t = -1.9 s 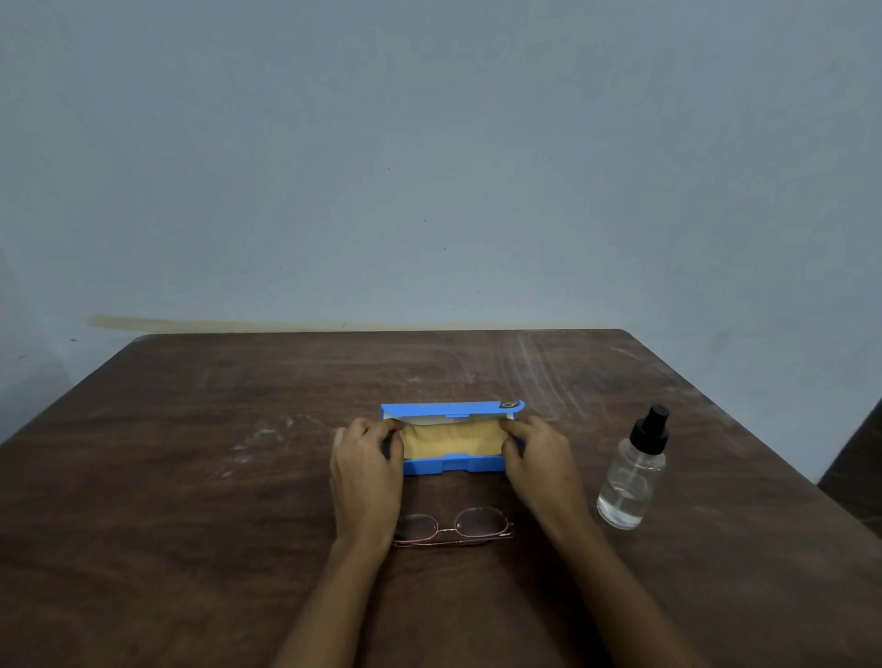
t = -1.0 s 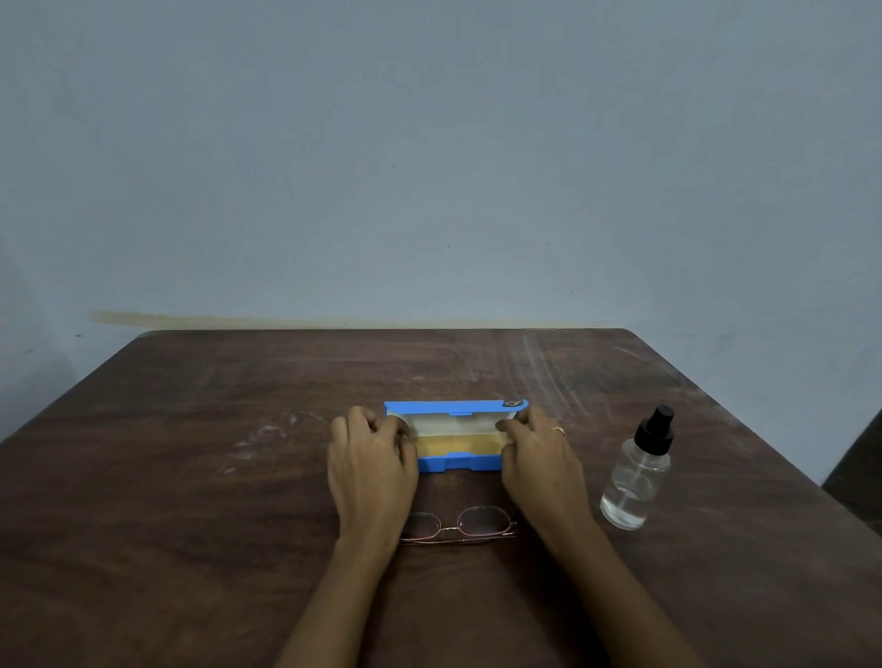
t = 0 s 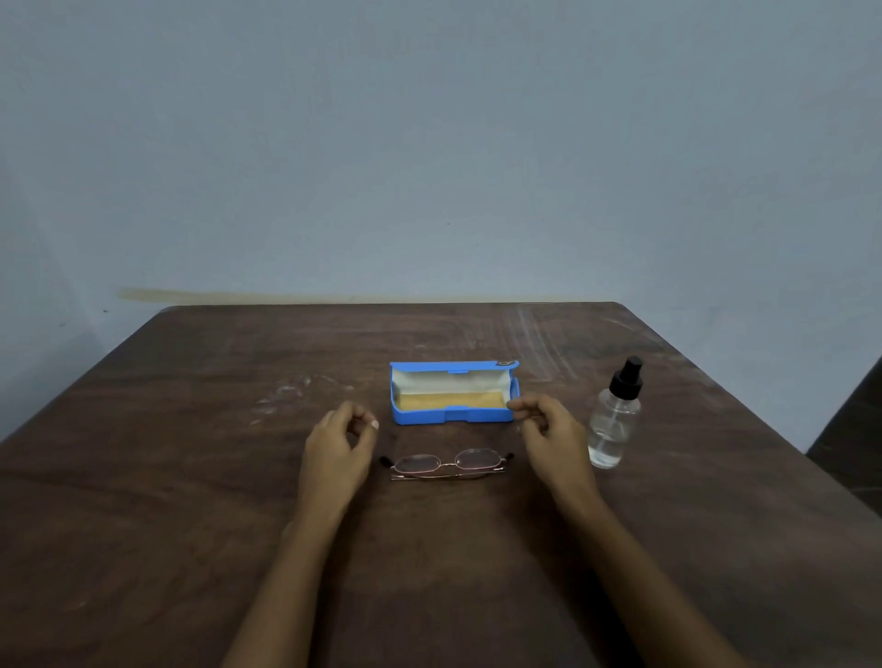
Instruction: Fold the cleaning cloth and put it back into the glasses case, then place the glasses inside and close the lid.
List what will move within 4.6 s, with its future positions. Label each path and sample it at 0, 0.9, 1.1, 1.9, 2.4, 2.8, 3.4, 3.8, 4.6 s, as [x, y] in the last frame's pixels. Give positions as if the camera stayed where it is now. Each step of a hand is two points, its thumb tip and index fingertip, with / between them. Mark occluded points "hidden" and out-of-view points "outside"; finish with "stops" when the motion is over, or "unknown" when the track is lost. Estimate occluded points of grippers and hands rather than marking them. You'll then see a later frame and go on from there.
metal-framed eyeglasses: [448, 464] [451, 464] [452, 459] [450, 422] [463, 418] [463, 419] [466, 453] [468, 456] [464, 435]
left hand: [370, 423]/[372, 425] [391, 473]/[389, 472] [392, 472]/[393, 476] [394, 452]/[395, 456] [417, 465]/[414, 465] [432, 482]/[428, 485] [404, 392]/[426, 377] [409, 419]/[427, 404] [399, 421]/[409, 418]
right hand: [528, 420]/[509, 405] [501, 470]/[505, 437] [503, 459]/[512, 431] [468, 429]/[481, 406] [480, 423]/[495, 404] [478, 411]/[486, 398] [463, 434]/[448, 426] [466, 444]/[452, 437] [517, 397]/[482, 414]

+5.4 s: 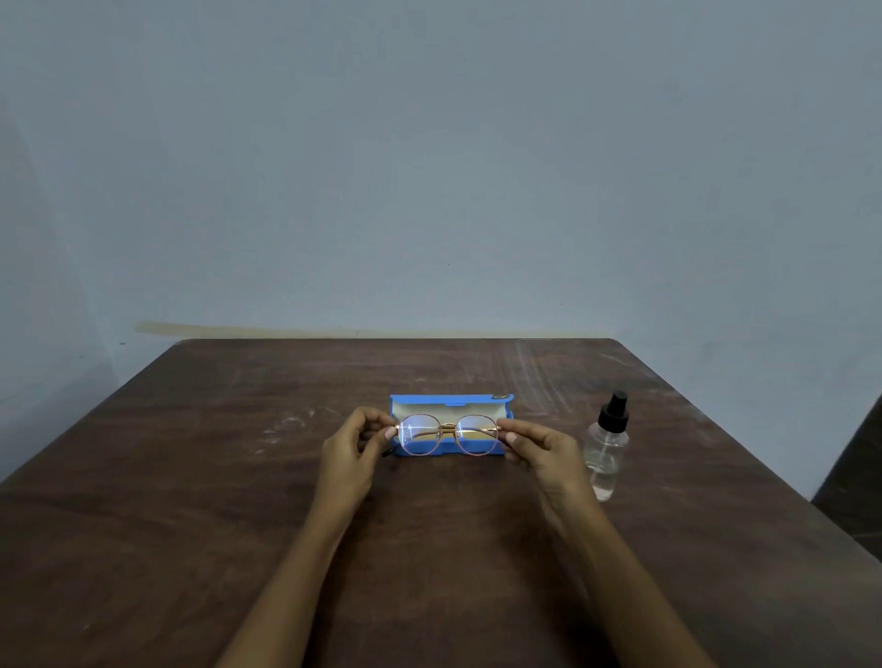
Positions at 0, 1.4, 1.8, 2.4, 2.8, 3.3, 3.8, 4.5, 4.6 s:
metal-framed eyeglasses: [448, 434] [449, 416] [450, 417] [450, 423] [449, 424] [449, 424] [449, 424] hidden hidden
left hand: [389, 430]/[395, 427] [398, 406]/[398, 405] [399, 407]/[398, 409] [401, 413]/[399, 413] [400, 417]/[398, 413] [391, 401]/[383, 386] [392, 392]/[398, 392] [407, 418]/[412, 398] [407, 420]/[416, 404]
right hand: [507, 437]/[498, 423] [504, 425]/[512, 397] [503, 426]/[517, 395] [503, 434]/[517, 390] [503, 438]/[508, 390] [510, 414]/[521, 387] [506, 402]/[491, 394] [497, 427]/[487, 397] [497, 429]/[486, 401]

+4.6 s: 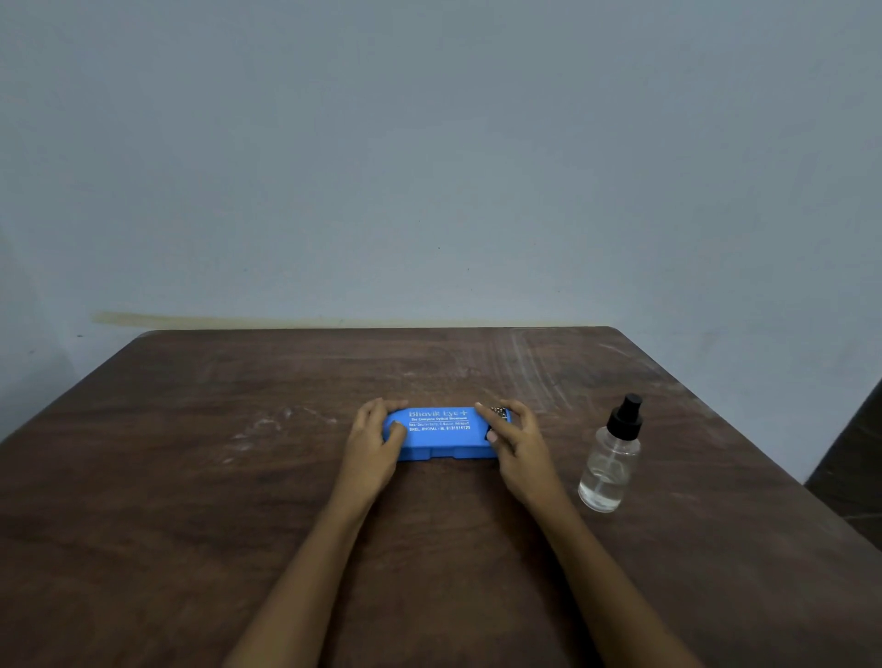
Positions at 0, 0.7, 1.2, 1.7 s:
blue glasses case: [444, 431] [443, 432] [447, 438] [454, 468]
left hand: [393, 424]/[403, 405] [421, 424]/[403, 403] [432, 451]/[392, 397] [433, 484]/[397, 427]
right hand: [493, 432]/[481, 401] [495, 434]/[477, 403] [496, 444]/[504, 406] [506, 477]/[524, 434]

